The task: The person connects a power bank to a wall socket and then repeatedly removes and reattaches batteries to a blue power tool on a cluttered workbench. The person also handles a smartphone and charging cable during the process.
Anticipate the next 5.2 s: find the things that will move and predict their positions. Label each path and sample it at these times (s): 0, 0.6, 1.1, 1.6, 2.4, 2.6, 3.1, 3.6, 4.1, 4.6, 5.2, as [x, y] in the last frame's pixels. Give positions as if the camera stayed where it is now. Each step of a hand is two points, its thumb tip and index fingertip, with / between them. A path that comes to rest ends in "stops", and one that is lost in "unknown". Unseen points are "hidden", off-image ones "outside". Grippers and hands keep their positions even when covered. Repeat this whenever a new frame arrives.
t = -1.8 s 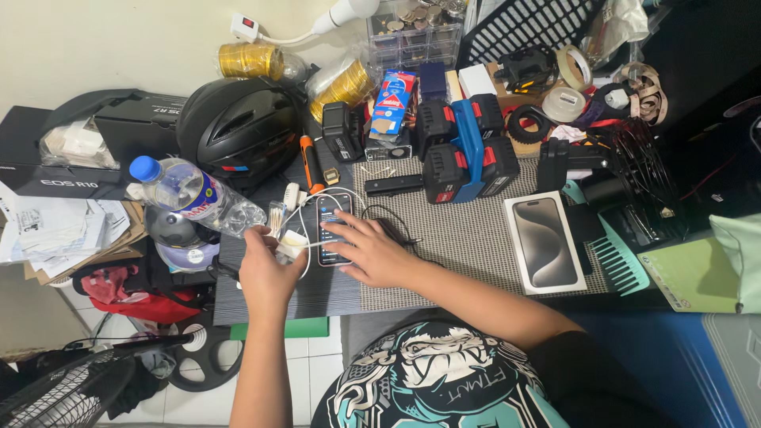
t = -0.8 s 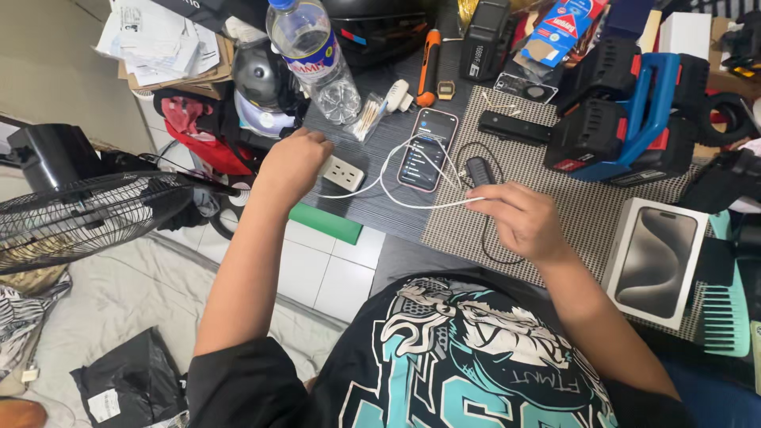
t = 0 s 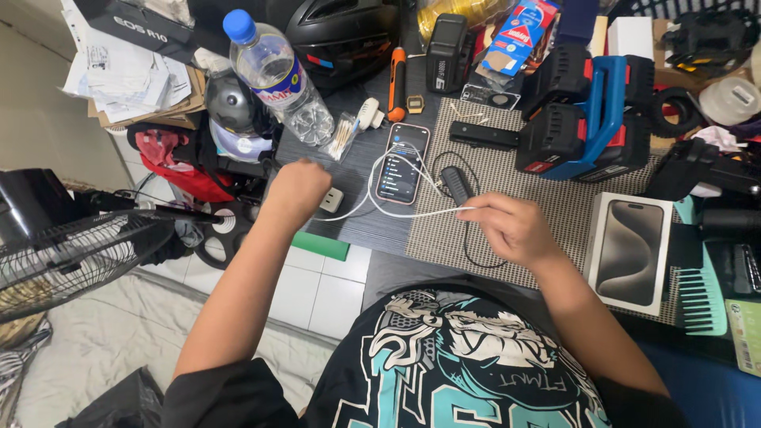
white charging cable: [392, 214] [453, 226] [457, 230] [422, 269] [456, 243] [453, 240] [450, 237] [401, 230] [372, 174] stops
smartphone in pink case: [402, 164] [402, 164] [395, 163] [347, 115] [424, 152] [424, 154] [423, 155] [393, 144] [407, 152] [412, 161] [408, 160]
left hand: [313, 187]/[314, 187] [423, 186]/[380, 139] [409, 179]/[374, 128] [359, 132]/[344, 88] [417, 142]/[439, 148] [416, 142]/[439, 149] [421, 151]/[433, 149] [409, 161]/[389, 139] [427, 172]/[386, 138] [429, 180]/[395, 143] [446, 191]/[452, 164]
right hand: [480, 216]/[462, 216] [497, 266]/[486, 245] [541, 210]/[529, 206] [485, 205]/[464, 203] [489, 199]/[494, 194] [486, 199]/[492, 197] [474, 204]/[482, 202] [471, 209]/[473, 196] [464, 215]/[472, 196] [449, 211]/[464, 177] [456, 201]/[464, 177]

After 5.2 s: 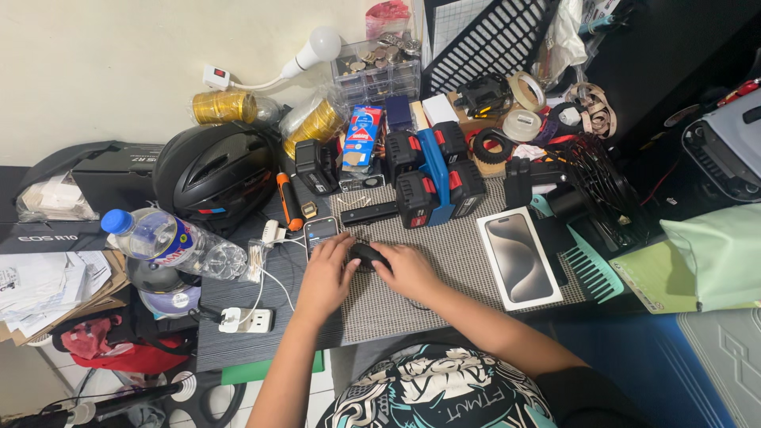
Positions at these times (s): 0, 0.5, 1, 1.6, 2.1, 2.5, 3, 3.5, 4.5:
black power adapter: [365, 254] [357, 267] [302, 255] [249, 278] [216, 272] [133, 277] [231, 287] [248, 321] [255, 307]
thin black charging cord: [416, 306] [355, 242] [362, 250] [348, 261] [356, 254] [370, 228] [344, 251] [351, 274] [354, 272]
left hand: [357, 261]/[352, 237] [366, 268]/[367, 255] [308, 269]/[300, 237] [264, 293]/[245, 262] [234, 287]/[208, 262] [160, 287]/[118, 277] [245, 300]/[235, 270] [262, 339]/[260, 305] [252, 308]/[257, 296]
right hand: [373, 264]/[371, 242] [375, 276]/[362, 251] [399, 254]/[399, 246] [381, 267]/[382, 256] [386, 245]/[390, 241] [433, 207]/[433, 208] [407, 234]/[406, 237] [395, 250]/[394, 249] [386, 259]/[384, 258]

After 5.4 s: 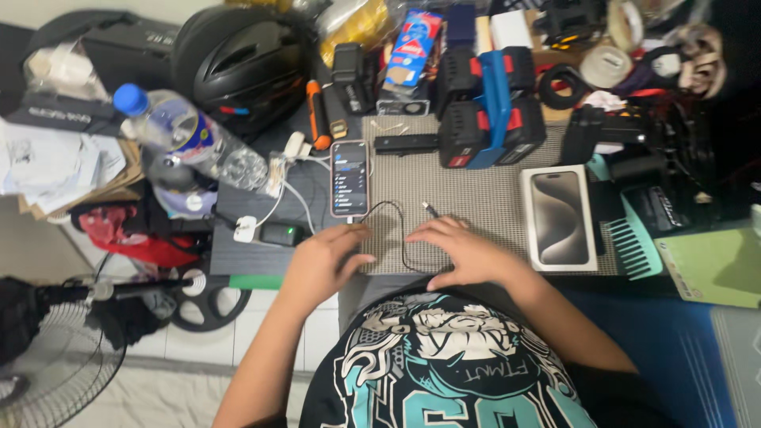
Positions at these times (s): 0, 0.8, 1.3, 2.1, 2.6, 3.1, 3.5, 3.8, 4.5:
thin black charging cord: [400, 220] [426, 268] [407, 226] [417, 240] stops
black battery pack with red label: [464, 133] [464, 133] [464, 133] [464, 133] [462, 141] [463, 143] [464, 140] [460, 123] [466, 194]
left hand: [372, 260]/[367, 233] [398, 253]/[398, 242] [355, 217]/[346, 214] [446, 175]/[435, 131] [480, 171]/[480, 123] [485, 171]/[480, 130] [486, 162]/[480, 125] [488, 142]/[476, 96] [441, 136]/[484, 147]
right hand: [431, 287]/[408, 240] [446, 239]/[450, 211] [432, 222]/[437, 200] [492, 164]/[499, 134] [489, 159]/[510, 108] [488, 165]/[498, 112] [490, 166]/[496, 114] [489, 166]/[496, 113] [489, 229]/[488, 159]

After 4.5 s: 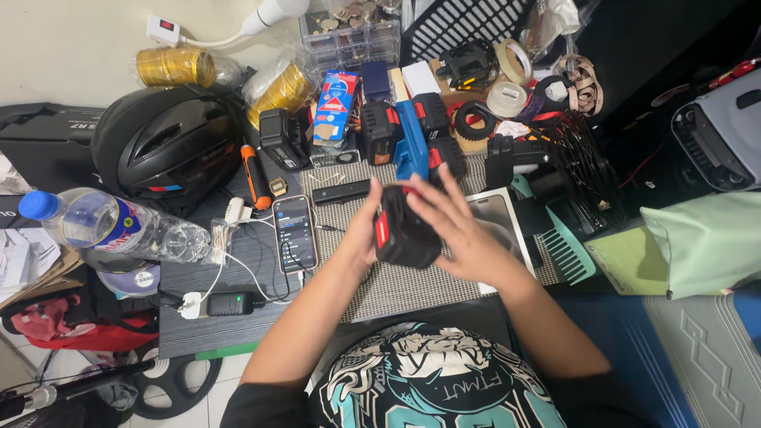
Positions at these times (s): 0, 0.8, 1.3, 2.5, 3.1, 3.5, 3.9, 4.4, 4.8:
thin black charging cord: [326, 228] [326, 228] [310, 256] [320, 253] [321, 250] [315, 246] [315, 256] [325, 251] [326, 253]
black battery pack with red label: [404, 228] [415, 284] [415, 286] [423, 287] [418, 290] [422, 286] [425, 279] stops
left hand: [372, 179]/[412, 184] [372, 245]/[365, 224] [376, 260]/[367, 243] [393, 291]/[404, 284] [401, 279]/[395, 265] [375, 272]/[367, 268] [385, 277]/[381, 268] [406, 284]/[405, 276] [412, 282]/[411, 273]
right hand: [426, 258]/[408, 197] [422, 317]/[409, 258] [424, 317]/[406, 262] [420, 267]/[410, 256] [405, 274]/[409, 262] [424, 324]/[401, 261] [428, 309]/[408, 253] [425, 300]/[411, 252] [424, 300]/[412, 253]

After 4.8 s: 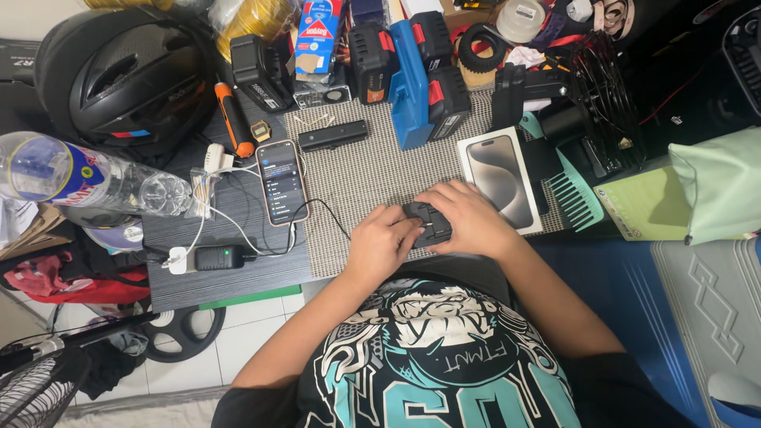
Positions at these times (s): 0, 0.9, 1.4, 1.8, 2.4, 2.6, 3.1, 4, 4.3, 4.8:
thin black charging cord: [323, 203] [325, 208] [321, 210] [356, 259] stops
black battery pack with orange label: [372, 62] [372, 62] [372, 62] [372, 62] [384, 52] [387, 52] [391, 54] [390, 211] [420, 177] [405, 175]
left hand: [418, 232]/[418, 223] [424, 232]/[424, 225] [420, 232]/[422, 225] [406, 203]/[397, 186] [403, 72]/[396, 41] [408, 82]/[391, 53] [412, 64]/[390, 49] [358, 116]/[409, 143] [408, 208]/[403, 151] [404, 208]/[390, 156]
right hand: [431, 251]/[418, 201] [433, 252]/[418, 201] [432, 250]/[417, 201] [431, 240]/[426, 178] [406, 124]/[420, 59] [408, 123]/[420, 60] [406, 120]/[419, 57] [410, 224]/[373, 177] [429, 208]/[421, 144] [427, 252]/[436, 192]

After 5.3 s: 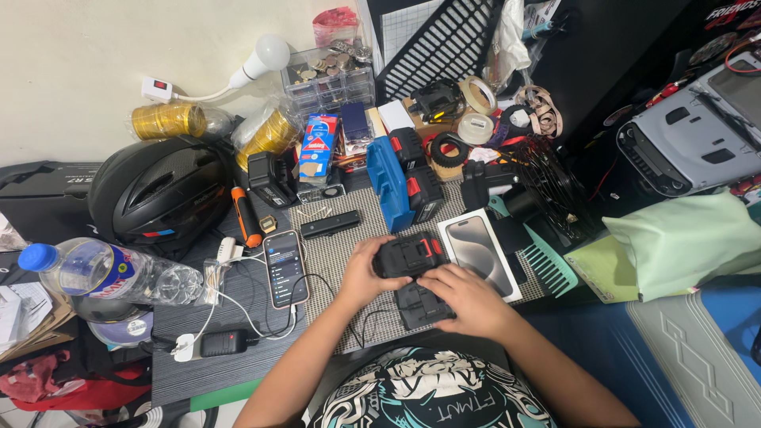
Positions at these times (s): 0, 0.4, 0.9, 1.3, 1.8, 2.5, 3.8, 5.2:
thin black charging cord: [358, 339] [358, 339] [358, 339] [358, 339] [333, 286] [333, 288] [322, 273] [320, 283]
left hand: [407, 283]/[392, 239] [410, 285]/[397, 238] [412, 284]/[399, 234] [411, 320]/[395, 302] [418, 318]/[410, 305] [413, 318]/[409, 309] [408, 296]/[394, 284] [401, 263]/[398, 257]
right hand: [438, 329]/[420, 283] [437, 331]/[418, 283] [436, 330]/[416, 282] [423, 338]/[412, 285] [417, 337]/[408, 285] [418, 337]/[408, 284] [411, 289]/[408, 278] [419, 273]/[416, 234]

